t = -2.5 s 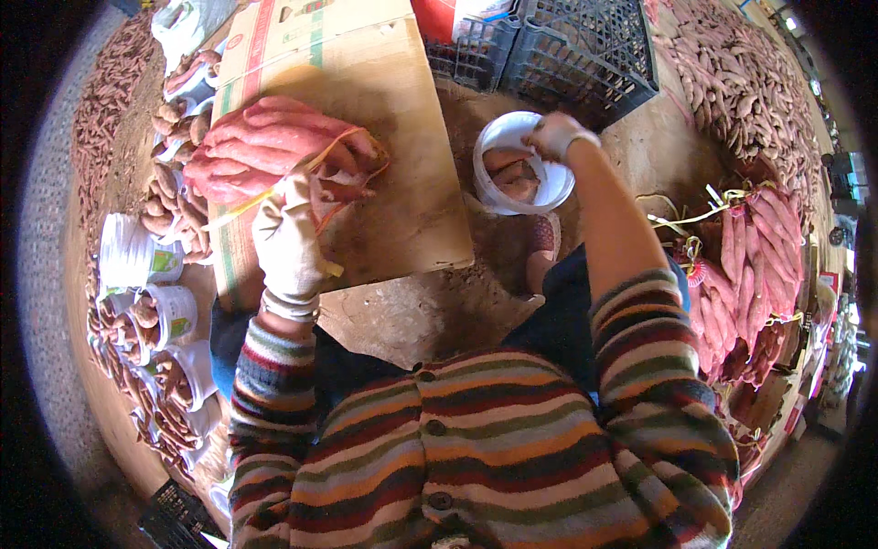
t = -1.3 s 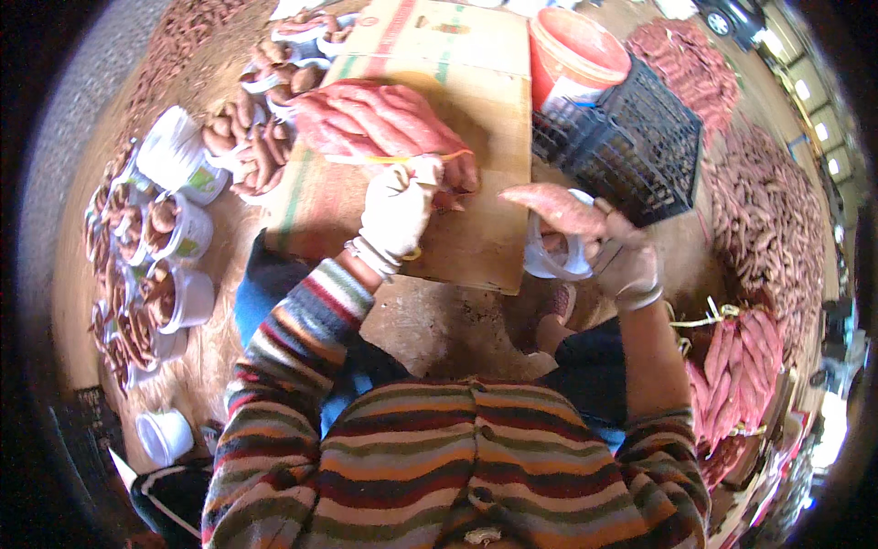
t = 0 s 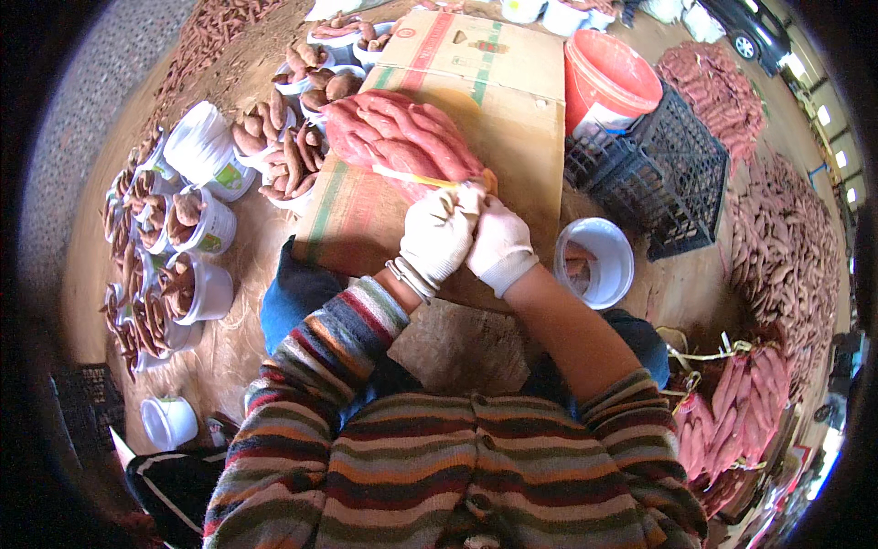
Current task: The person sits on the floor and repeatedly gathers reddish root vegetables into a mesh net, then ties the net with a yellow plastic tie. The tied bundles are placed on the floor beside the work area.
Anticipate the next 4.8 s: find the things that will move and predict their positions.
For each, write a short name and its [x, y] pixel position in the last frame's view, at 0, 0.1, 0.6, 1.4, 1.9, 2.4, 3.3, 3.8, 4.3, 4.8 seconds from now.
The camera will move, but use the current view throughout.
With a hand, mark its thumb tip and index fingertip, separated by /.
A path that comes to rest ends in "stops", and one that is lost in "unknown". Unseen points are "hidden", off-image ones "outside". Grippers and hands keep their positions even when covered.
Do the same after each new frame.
red mesh bag of sweet potatoes with yellow drawstring: [401, 141] [405, 142] [438, 153] [440, 149] [418, 148] [404, 141] [394, 135] [376, 145] [367, 153] [370, 148]
slender sweet potato: hidden hidden [567, 266] [562, 271] [614, 225] [503, 225] hidden hidden hidden hidden
left hand: [474, 189]/[481, 196] [464, 183]/[470, 186] [455, 181]/[467, 201] [449, 187]/[463, 185] [461, 192]/[472, 206] [473, 190]/[476, 199] [471, 185]/[466, 170] [473, 198]/[465, 199] [470, 197]/[455, 208] [461, 216]/[444, 212]
right hand: [456, 215]/[460, 207] [471, 232]/[472, 219] [586, 265]/[586, 258] [562, 259]/[558, 264] [631, 238]/[617, 242] [508, 231]/[501, 214] [459, 205]/[467, 161] [502, 207]/[488, 171] [480, 186]/[484, 154] [479, 191]/[480, 161]

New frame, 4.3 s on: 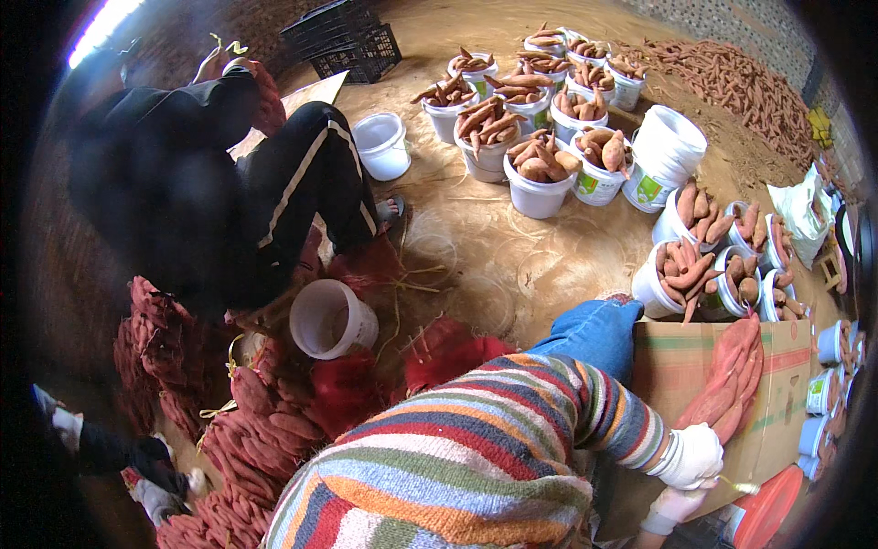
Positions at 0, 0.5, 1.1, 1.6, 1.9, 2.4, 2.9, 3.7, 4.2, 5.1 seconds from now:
red mesh bag of sweet potatoes with yellow drawstring: [727, 382] [730, 382] [728, 382] [725, 425] [725, 425] [725, 425] [725, 425] [741, 416] [744, 419] [729, 412]
curved pointed sweet potato: [630, 539] [630, 539] [630, 539] [630, 539] [626, 540] [619, 543] outside [674, 500] [688, 489] hidden
left hand: [705, 483]/[695, 471] [689, 477]/[691, 462] [672, 467]/[686, 455] [720, 452]/[735, 444] [752, 431]/[765, 388] [747, 422]/[751, 407] [724, 468]/[732, 451] [708, 462]/[714, 463] [702, 478]/[710, 477] [683, 475]/[739, 398]
right hand: [700, 471]/[720, 460] [693, 466]/[713, 456] [700, 493]/[715, 479] [614, 543]/[620, 546] [609, 524]/[620, 526] [609, 540]/[621, 540] outside [650, 488]/[685, 488] [668, 466]/[692, 466] [698, 461]/[702, 457]

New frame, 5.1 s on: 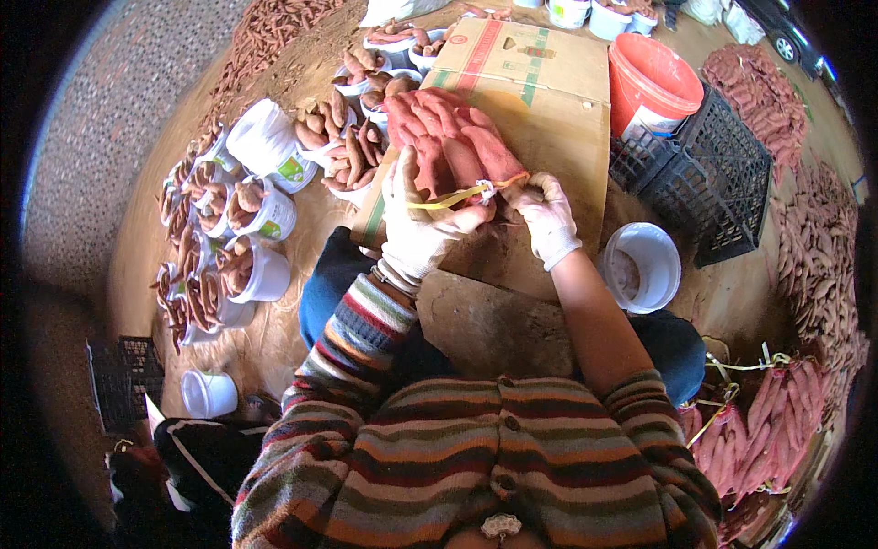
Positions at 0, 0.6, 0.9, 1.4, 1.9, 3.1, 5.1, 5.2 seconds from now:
red mesh bag of sweet potatoes with yellow drawstring: [453, 148] [451, 143] [466, 180] [492, 308] [527, 392] [529, 345] [484, 356] [486, 356]
left hand: [490, 220]/[414, 146] [477, 169]/[483, 176] [442, 127]/[452, 143] [371, 210]/[432, 220] [464, 364]/[477, 353] [500, 307]/[513, 331] [442, 347]/[441, 339] [470, 322]/[468, 328]
right hand: [508, 187]/[513, 178] [512, 189]/[520, 172] [503, 218]/[507, 241] [586, 338]/[586, 360] [598, 407]/[599, 410] [571, 348]/[574, 356] [509, 280]/[496, 292] [509, 271]/[492, 291]

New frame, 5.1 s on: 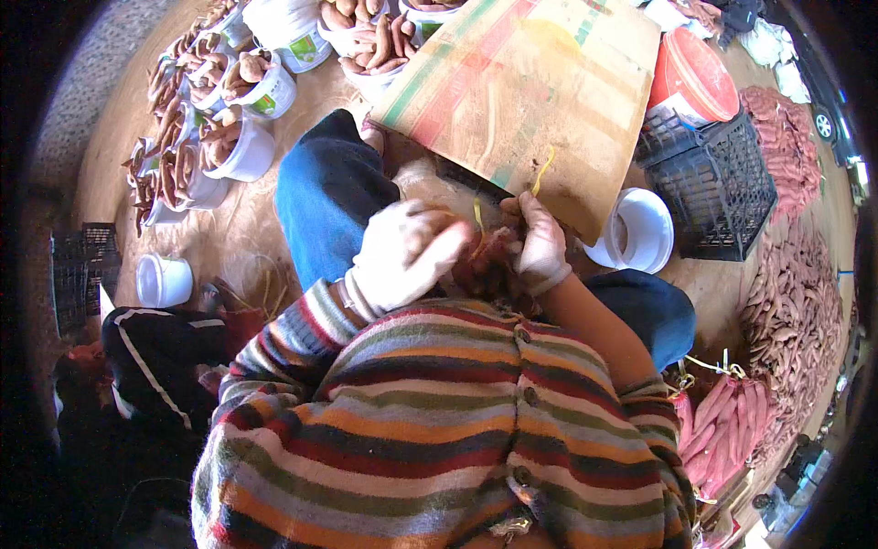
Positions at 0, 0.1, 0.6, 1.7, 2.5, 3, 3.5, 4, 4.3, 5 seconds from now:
red mesh bag of sweet potatoes with yellow drawstring: [487, 264] [482, 267] [495, 254] [515, 299] [522, 240] [510, 214] [502, 227] [480, 225] [468, 231] [519, 239]
left hand: [457, 237]/[453, 231] [477, 225]/[469, 234] [472, 178]/[471, 209] [510, 226]/[502, 229] [482, 146]/[482, 170] [596, 135]/[594, 151] [552, 108]/[549, 131] [547, 91]/[542, 102] [592, 155]/[585, 155] [515, 211]/[525, 201]
right hand: [526, 194]/[508, 203] [529, 185]/[506, 200] [575, 178]/[567, 196] [653, 270]/[635, 297] [604, 219]/[595, 253] [616, 128]/[602, 111] [522, 216]/[517, 226] [502, 204]/[488, 204] [467, 221]/[465, 193] [582, 190]/[535, 208]

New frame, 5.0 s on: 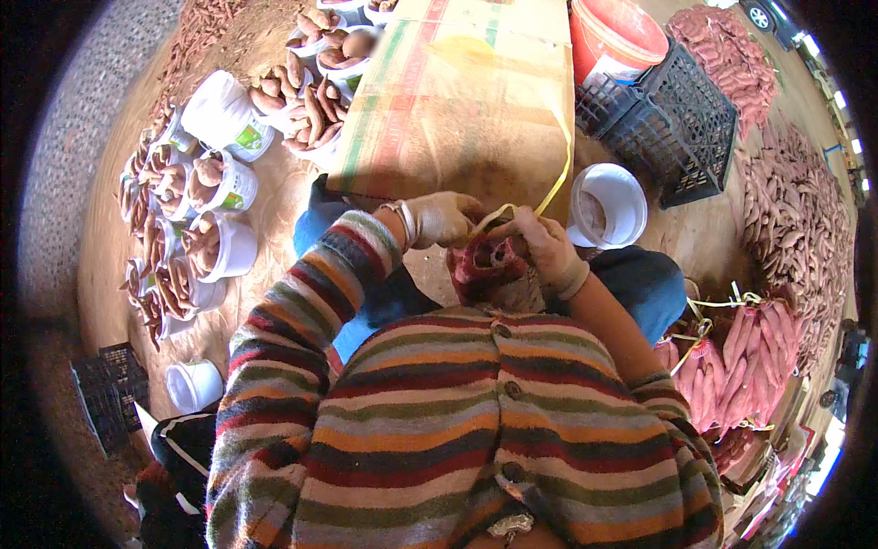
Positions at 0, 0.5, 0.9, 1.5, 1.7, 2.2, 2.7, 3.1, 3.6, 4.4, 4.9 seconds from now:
red mesh bag of sweet potatoes with yellow drawstring: [487, 265] [489, 261] [487, 261] [491, 257] [491, 256] [485, 259] [515, 269] [523, 268] [515, 281] [490, 262] [497, 265]
left hand: [477, 240]/[485, 224] [498, 212]/[503, 227] [507, 192]/[520, 209] [498, 168]/[501, 171] [484, 157]/[497, 164] [432, 176]/[429, 186] [532, 237]/[512, 242] [538, 232]/[524, 234] [540, 226]/[536, 237] [507, 184]/[506, 161] [506, 235]/[501, 224]
right hand: [525, 205]/[490, 234] [514, 224]/[511, 228] [508, 224]/[513, 213] [551, 199]/[537, 197] [570, 188]/[568, 203] [602, 250]/[596, 258] [538, 171]/[527, 165] [540, 174]/[534, 167] [534, 244]/[535, 236] [510, 222]/[499, 228] [511, 223]/[509, 221]

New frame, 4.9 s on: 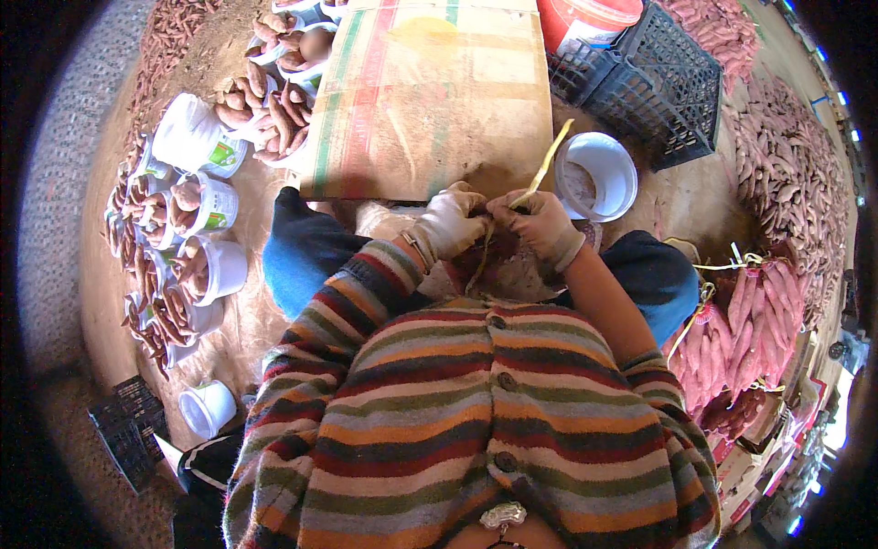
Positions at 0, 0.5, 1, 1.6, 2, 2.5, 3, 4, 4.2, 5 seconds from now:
red mesh bag of sweet potatoes with yellow drawstring: [484, 254] [482, 260] [481, 252] [492, 250] [485, 257] [568, 287] [758, 291] [743, 431] [718, 467] [589, 529]
left hand: [490, 222]/[484, 210] [495, 219]/[499, 208] [472, 219]/[463, 212] [470, 207]/[454, 204] [472, 213]/[498, 235] [533, 267]/[540, 284] [692, 336]/[736, 249] [732, 249]/[735, 226] [735, 205]/[730, 187] outside/[574, 5]
right hand: [494, 209]/[492, 207] [504, 223]/[508, 203] [524, 232]/[520, 216] [545, 211]/[522, 218] [512, 218]/[479, 227] [578, 300]/[580, 294] [710, 398]/[745, 331] [725, 448]/[739, 431] [698, 486]/[714, 467] [574, 543]/[590, 520]

